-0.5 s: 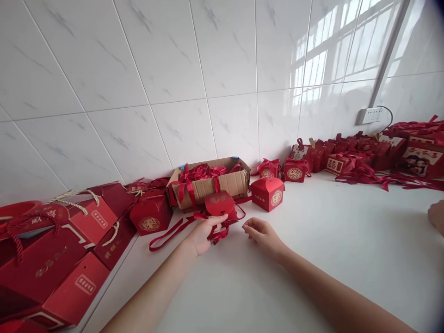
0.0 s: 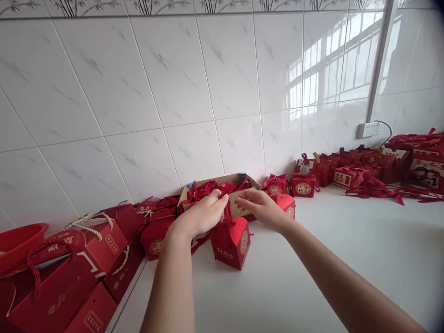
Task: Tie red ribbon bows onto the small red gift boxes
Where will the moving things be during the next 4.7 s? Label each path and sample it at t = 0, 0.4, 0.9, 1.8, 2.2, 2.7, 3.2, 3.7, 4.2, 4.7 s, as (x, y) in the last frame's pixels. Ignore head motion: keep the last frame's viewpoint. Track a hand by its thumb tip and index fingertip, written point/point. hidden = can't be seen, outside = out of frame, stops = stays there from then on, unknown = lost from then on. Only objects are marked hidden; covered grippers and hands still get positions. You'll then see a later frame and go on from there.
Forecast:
small red gift box with cord loop: (229, 238) (217, 253) (221, 271) (223, 276) (223, 276) (221, 274) (222, 275) (222, 281) stops
red satin ribbon: (224, 222) (209, 189) (215, 213) (203, 213) (200, 214) (199, 212) (198, 212) (207, 214) (219, 201) (218, 199)
right hand: (237, 201)/(238, 210) (216, 217)/(213, 219) (214, 201)/(224, 218) (234, 181)/(232, 193) (246, 170)/(237, 180) (244, 172)/(244, 179) (243, 172)/(242, 179) (232, 181)/(229, 179) (230, 182)/(216, 205) (223, 186)/(231, 209)

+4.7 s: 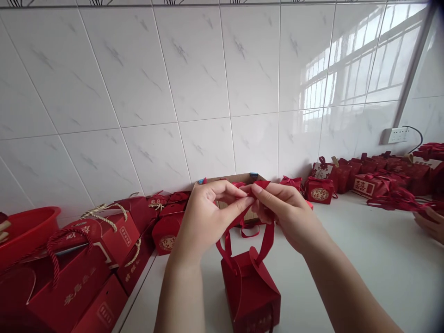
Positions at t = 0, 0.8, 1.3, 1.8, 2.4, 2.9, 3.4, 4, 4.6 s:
small red gift box with cord loop: (251, 294) (254, 293) (255, 292) (254, 297) (254, 299) (268, 280) (271, 271) (271, 270) (278, 275)
red satin ribbon: (246, 199) (245, 206) (244, 204) (246, 260) (246, 260) (264, 249) (268, 252) (267, 250) (273, 252)
left hand: (253, 194)/(250, 200) (246, 211)/(249, 221) (220, 214)/(224, 211) (137, 311)/(142, 299) (231, 269)/(221, 257) (253, 252)/(244, 268) (249, 254)/(239, 264) (242, 248)/(245, 269) (251, 257)/(250, 277)
right hand: (255, 185)/(260, 210) (258, 207)/(250, 222) (270, 190)/(271, 211) (310, 234)/(326, 242) (268, 277)/(258, 250) (283, 249)/(292, 260) (293, 249)/(305, 260) (287, 256)/(291, 270) (294, 258)/(301, 269)

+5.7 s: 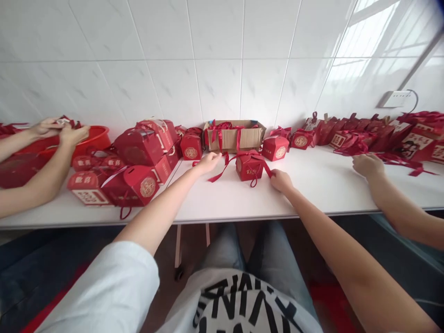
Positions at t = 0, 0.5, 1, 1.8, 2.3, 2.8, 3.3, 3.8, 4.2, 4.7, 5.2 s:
small red gift box with cord loop: (250, 166) (244, 162) (243, 163) (242, 164) (241, 165) (241, 164) (241, 164) (241, 163) (241, 163) (241, 163) (249, 160)
left hand: (222, 154)/(219, 160) (239, 150)/(230, 156) (240, 152)/(237, 158) (235, 153)/(226, 161) (234, 154)/(227, 161) (234, 154)/(227, 161) (234, 153)/(227, 161) (233, 154)/(227, 162) (233, 152)/(227, 161) (235, 154)/(226, 163) (241, 155)/(232, 164)
right hand: (268, 173)/(269, 172) (250, 151)/(253, 159) (251, 156)/(253, 164) (255, 154)/(261, 163) (255, 157)/(258, 165) (254, 156)/(257, 165) (255, 156)/(257, 165) (256, 155)/(259, 164) (257, 157)/(258, 163) (257, 152)/(261, 161) (258, 147)/(255, 150)

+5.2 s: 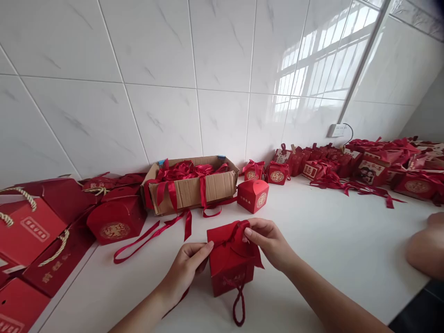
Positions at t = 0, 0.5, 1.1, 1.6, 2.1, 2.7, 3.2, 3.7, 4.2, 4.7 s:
small red gift box with cord loop: (232, 258) (241, 264) (234, 264) (203, 260) (200, 261) (198, 262) (198, 267) (201, 267) stops
red satin ribbon: (234, 237) (241, 234) (225, 228) (198, 226) (200, 228) (199, 225) (200, 222) (198, 223) (200, 225) (204, 225)
left hand: (214, 244)/(199, 267) (224, 246)/(209, 269) (215, 231)/(194, 245) (196, 224)/(186, 224) (199, 227)/(190, 236) (190, 221)/(194, 218) (190, 220)/(214, 216) (188, 217)/(188, 211) (197, 214)/(187, 225) (194, 233)/(194, 230)
right hand: (245, 230)/(240, 235) (242, 233)/(237, 237) (230, 227)/(220, 230) (205, 226)/(197, 233) (200, 230)/(196, 229) (200, 228)/(204, 230) (200, 241)/(199, 246) (197, 225)/(203, 242) (199, 220)/(208, 238) (202, 224)/(210, 216)

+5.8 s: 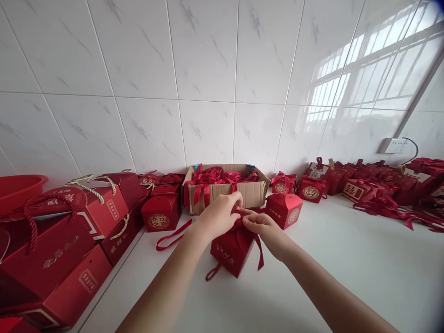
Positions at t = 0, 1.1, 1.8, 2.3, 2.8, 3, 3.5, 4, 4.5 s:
red satin ribbon: (239, 221) (239, 226) (235, 224) (230, 225) (239, 224) stops
left hand: (237, 214)/(238, 213) (237, 220)/(241, 222) (234, 213)/(229, 221) (236, 210)/(229, 218) (241, 217)/(230, 223) (244, 215)/(230, 222) (247, 224)/(237, 225) (243, 218)/(235, 221) (243, 220)/(226, 215)
right hand: (240, 219)/(241, 234) (245, 226)/(242, 215) (253, 223)/(237, 220) (252, 235)/(230, 235) (252, 219)/(244, 217) (252, 217)/(246, 217) (250, 229)/(256, 224) (249, 246)/(245, 246) (232, 248)/(228, 236)

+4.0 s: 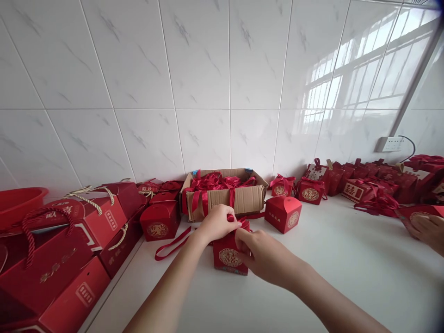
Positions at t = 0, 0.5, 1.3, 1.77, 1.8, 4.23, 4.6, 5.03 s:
small red gift box with cord loop: (231, 250) (229, 248) (230, 251) (231, 250) (231, 250) (325, 208) stops
red satin ribbon: (239, 226) (237, 228) (233, 230) (235, 225) (235, 225) (323, 196) stops
small red gift box without ribbon: (283, 214) (283, 214) (283, 214) (283, 214) (283, 214) (281, 213) (280, 231) (252, 249)
left hand: (241, 224)/(234, 227) (241, 225)/(224, 222) (236, 227)/(225, 222) (242, 228)/(230, 222) (242, 228)/(230, 222) unknown
right hand: (248, 253)/(244, 252) (232, 256)/(227, 243) (240, 251)/(239, 264) (243, 229)/(238, 224) (243, 229)/(239, 227) (279, 202)/(290, 187) (289, 235)/(277, 214) (284, 228)/(269, 214)

